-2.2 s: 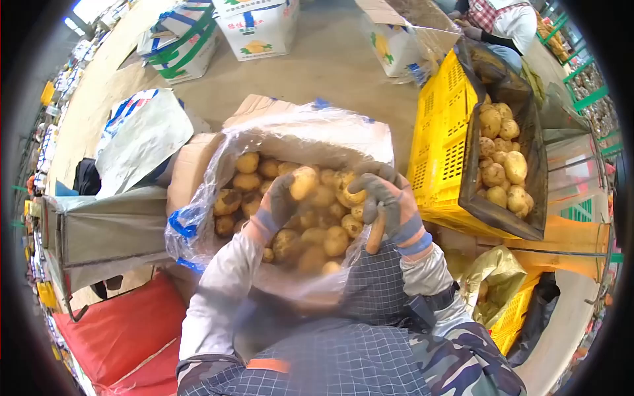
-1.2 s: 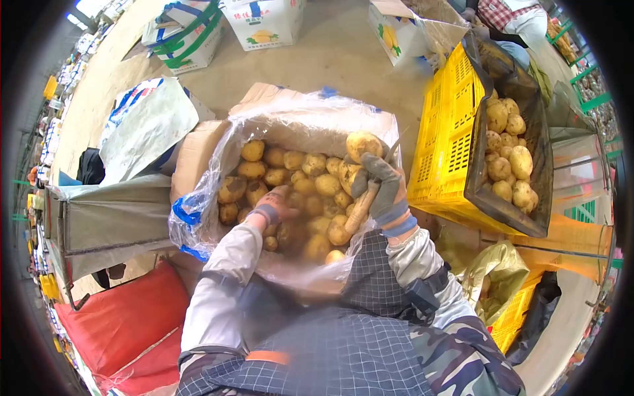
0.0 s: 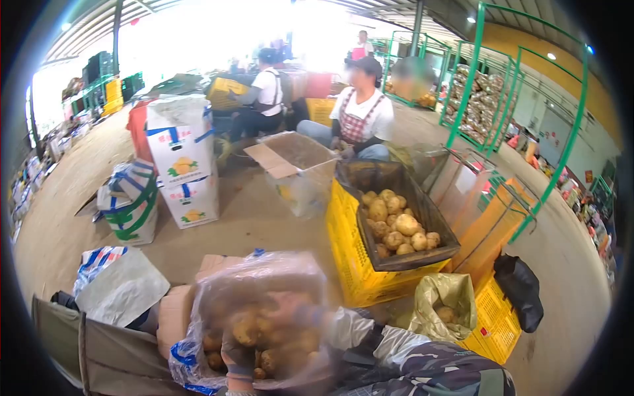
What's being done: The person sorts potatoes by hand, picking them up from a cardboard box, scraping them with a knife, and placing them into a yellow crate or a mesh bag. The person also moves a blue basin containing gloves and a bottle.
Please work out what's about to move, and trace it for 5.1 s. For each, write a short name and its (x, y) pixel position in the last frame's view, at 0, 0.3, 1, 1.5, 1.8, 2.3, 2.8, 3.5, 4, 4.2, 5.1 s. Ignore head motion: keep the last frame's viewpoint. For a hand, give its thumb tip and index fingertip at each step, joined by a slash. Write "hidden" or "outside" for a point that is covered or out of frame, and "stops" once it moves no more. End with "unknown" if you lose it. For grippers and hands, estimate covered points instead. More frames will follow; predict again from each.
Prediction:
round blemished potato: (246, 328) (253, 328) (256, 320) (254, 323) (253, 323) (259, 326) (253, 329) (266, 319) (262, 312) (257, 320) (258, 318)
left hand: (250, 333)/(243, 319) (267, 335)/(252, 315) (255, 329)/(249, 311) (263, 333)/(242, 312) (263, 334)/(243, 311) (253, 325)/(251, 314) (241, 330)/(251, 324) (255, 322)/(254, 312) (256, 321)/(256, 304) (256, 328)/(253, 311) (266, 332)/(240, 307)
right hand: (265, 313)/(266, 292) (265, 326)/(262, 313) (274, 323)/(264, 308) (276, 328)/(264, 311) (279, 324)/(268, 309) (275, 326)/(268, 309) (279, 327)/(273, 317) (260, 319)/(257, 312) (274, 320)/(267, 315) (271, 321)/(259, 308) (275, 318)/(266, 304)

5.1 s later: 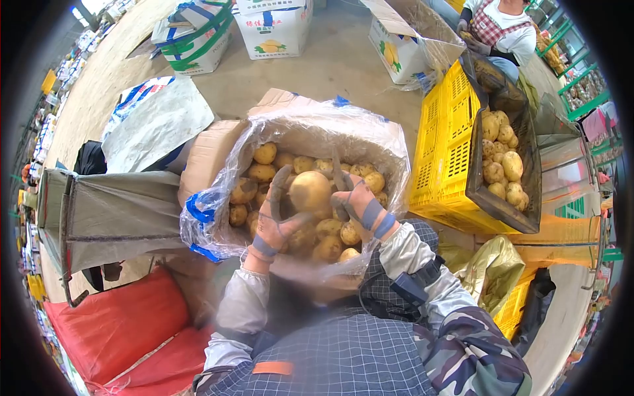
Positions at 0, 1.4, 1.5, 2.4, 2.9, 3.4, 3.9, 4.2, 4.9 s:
wooden-handled knife: (339, 183) (332, 179) (327, 182) (342, 214) (435, 205) hidden hidden hidden hidden
round blemished potato: (310, 192) (297, 190) (296, 190) (299, 191) (459, 148) hidden hidden hidden hidden
left hand: (313, 216)/(290, 169) (309, 213)/(287, 169) (309, 211)/(287, 168) (308, 218)/(288, 170) (295, 202)/(290, 186) (310, 216)/(303, 200) (278, 174)/(249, 168) (283, 164)/(256, 152) (272, 149)/(241, 153)
right hand: (331, 197)/(327, 173) (332, 192)/(332, 167) (332, 196)/(333, 170) (319, 190)/(312, 176) (471, 160)/(455, 148) (375, 163)/(365, 156) (333, 170)/(327, 166) (327, 174)/(318, 169) (320, 174)/(315, 170)

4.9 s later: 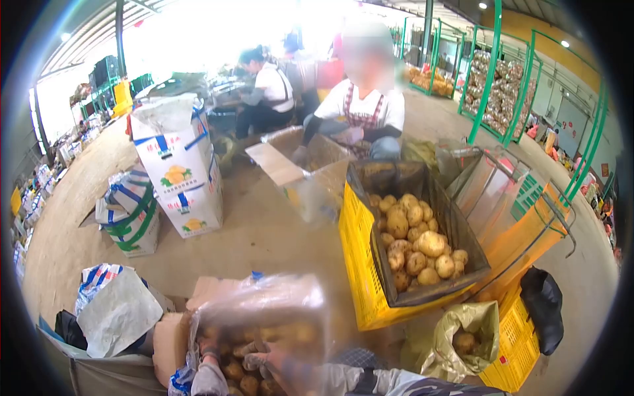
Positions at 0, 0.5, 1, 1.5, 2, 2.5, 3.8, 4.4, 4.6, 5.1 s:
wooden-handled knife: hidden hidden hidden hidden hidden (290, 377) (291, 379) (264, 364) (287, 384) hidden
smooth yellow potato: hidden (218, 364) (244, 371) (249, 372) (247, 374) (263, 345) (260, 371) (258, 370) (253, 369) (478, 299)
left hand: (219, 328)/(197, 334) (213, 361)/(221, 354) (226, 377)/(247, 376) (247, 385)/(240, 367) (230, 379)/(235, 364) (236, 375)/(239, 367) (244, 381)/(248, 363) (245, 377)/(245, 363) (236, 375)/(241, 361) (300, 379)/(286, 369)
right hand: (246, 354)/(244, 350) (244, 360)/(243, 353) (255, 374)/(253, 356) (261, 366)/(262, 364) (253, 371)/(249, 363) (271, 351)/(264, 354) (265, 357)/(265, 351) (260, 366)/(258, 352) (257, 376)/(253, 358) (483, 307)/(487, 290)

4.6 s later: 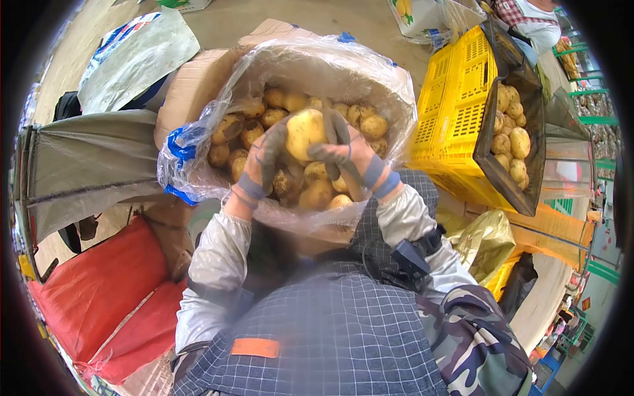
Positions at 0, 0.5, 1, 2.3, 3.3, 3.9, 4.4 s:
wooden-handled knife: (347, 173) hidden hidden (331, 145) (355, 155) (333, 132) (361, 164)
smooth yellow potato: (305, 135) (538, 228) (469, 239) hidden hidden hidden hidden
dark-spotted potato: hidden hidden (354, 183) (283, 144) (295, 144) (292, 138) (332, 108)
left hand: (285, 132)/(295, 118) (344, 176)/(329, 156) (356, 179)/(358, 165) (255, 125)/(287, 126) (273, 132)/(303, 139) (288, 140)/(288, 129) (302, 159)/(295, 142)
right hand: (315, 144)/(316, 119) (538, 239)/(545, 230) (467, 254)/(472, 249) (326, 161)/(325, 127) (330, 160)/(326, 132) (330, 149)/(336, 125) (328, 126)/(340, 107)

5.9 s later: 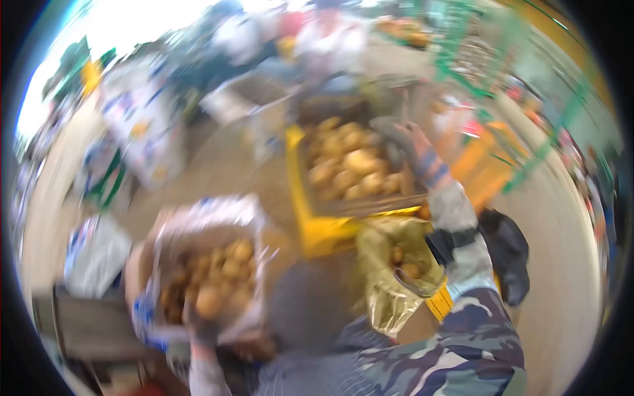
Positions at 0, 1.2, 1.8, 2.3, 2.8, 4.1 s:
wooden-handled knife: hidden (197, 277) (209, 285) (231, 264) (229, 259) (273, 245)
oval yellow potato: (211, 300) (170, 285) (182, 272) (216, 223) (215, 223) (54, 315)
left hand: (192, 298)/(210, 290) (182, 292)/(164, 272) (181, 290)/(167, 270) (196, 287)/(195, 283) (220, 277)/(205, 281) unknown
right hand: (384, 128)/(380, 118) (200, 283)/(190, 264) (189, 277)/(183, 261) (223, 218)/(214, 224) (225, 219)/(214, 228) (283, 201)/(260, 200)

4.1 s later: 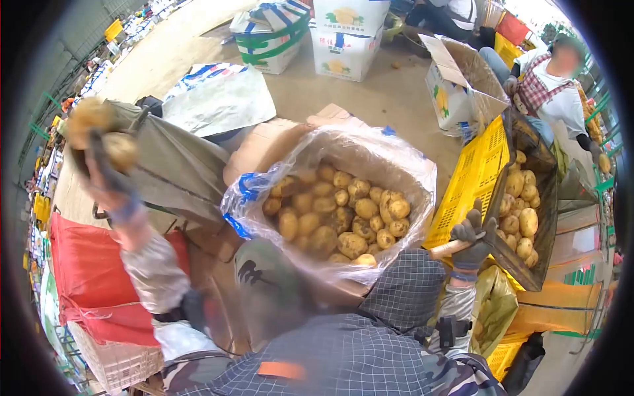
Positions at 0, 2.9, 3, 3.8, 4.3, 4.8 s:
wooden-handled knife: (456, 246) hidden hidden hidden (444, 311) (389, 277)
blue basin with gloves, bottle and tape: hidden (38, 120) (38, 119) (325, 149) (333, 213) (89, 150)
left hand: (111, 136)/(100, 122) (32, 149)/(37, 141) (29, 162)/(37, 151) (179, 276)/(171, 256) (244, 267)/(239, 252) (51, 258)/(62, 248)
right hand: (496, 221)/(479, 200) (310, 225)/(313, 224) (304, 218)/(308, 217) (481, 204)/(474, 182) (457, 276)/(444, 254) (403, 233)/(382, 223)

